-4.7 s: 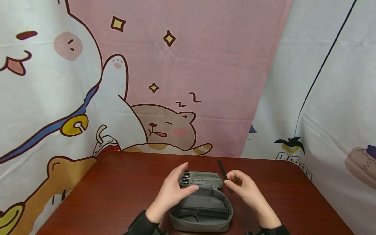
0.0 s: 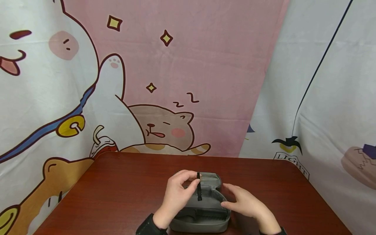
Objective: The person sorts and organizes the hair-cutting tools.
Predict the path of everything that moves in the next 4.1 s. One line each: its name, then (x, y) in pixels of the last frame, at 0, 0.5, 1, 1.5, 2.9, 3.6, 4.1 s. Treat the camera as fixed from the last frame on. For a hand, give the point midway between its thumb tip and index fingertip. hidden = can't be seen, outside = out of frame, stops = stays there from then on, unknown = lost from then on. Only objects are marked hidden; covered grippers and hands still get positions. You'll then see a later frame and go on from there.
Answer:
black hair clip: (199, 187) (195, 188) (192, 188) (191, 187) hidden (190, 201) (191, 203)
left hand: (202, 180) (198, 181) (197, 182) (196, 181) (199, 196) (197, 196) (195, 197)
right hand: (224, 196) (225, 201) stops

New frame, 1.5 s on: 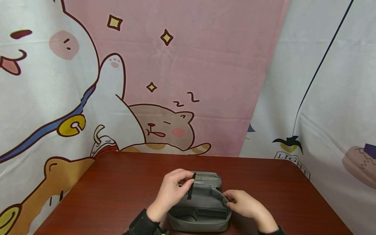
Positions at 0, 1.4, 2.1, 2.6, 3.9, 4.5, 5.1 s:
black hair clip: (191, 187) hidden (191, 200) stops
left hand: (197, 180) (199, 196) (197, 196) (196, 197) (183, 182) (176, 174) (174, 173)
right hand: (225, 203) (226, 203) (226, 203) (225, 203) (226, 186) (227, 178) (227, 178)

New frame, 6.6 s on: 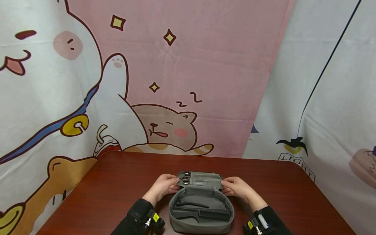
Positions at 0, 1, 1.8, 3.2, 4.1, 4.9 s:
left hand: (180, 180) (180, 177) (178, 167) (178, 168) (178, 191) (175, 212)
right hand: (224, 184) (224, 179) (226, 168) (228, 167) (232, 191) (231, 213)

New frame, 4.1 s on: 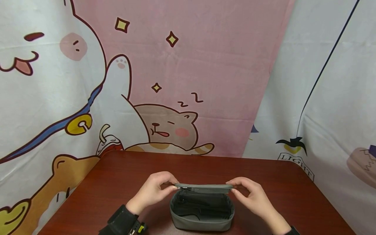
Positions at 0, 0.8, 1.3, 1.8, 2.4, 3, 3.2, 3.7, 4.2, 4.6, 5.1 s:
left hand: (180, 189) (177, 208) (178, 215) (178, 216) (179, 217) (194, 207) (198, 203) (204, 206) (204, 206) (203, 204) (200, 197)
right hand: (232, 189) (232, 210) (231, 216) (232, 219) (231, 221) (230, 206) (228, 198) (225, 193) stops

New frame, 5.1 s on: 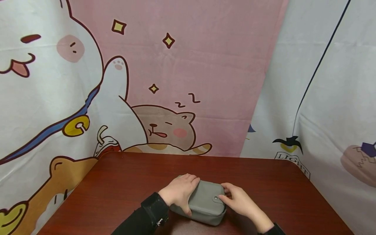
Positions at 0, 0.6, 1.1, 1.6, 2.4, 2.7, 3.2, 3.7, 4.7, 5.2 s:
left hand: (198, 197) (195, 194) (193, 194) stops
right hand: (221, 193) (220, 197) (219, 202) (215, 207) (222, 197) (220, 193) (214, 194) (214, 198) (219, 197) (220, 197)

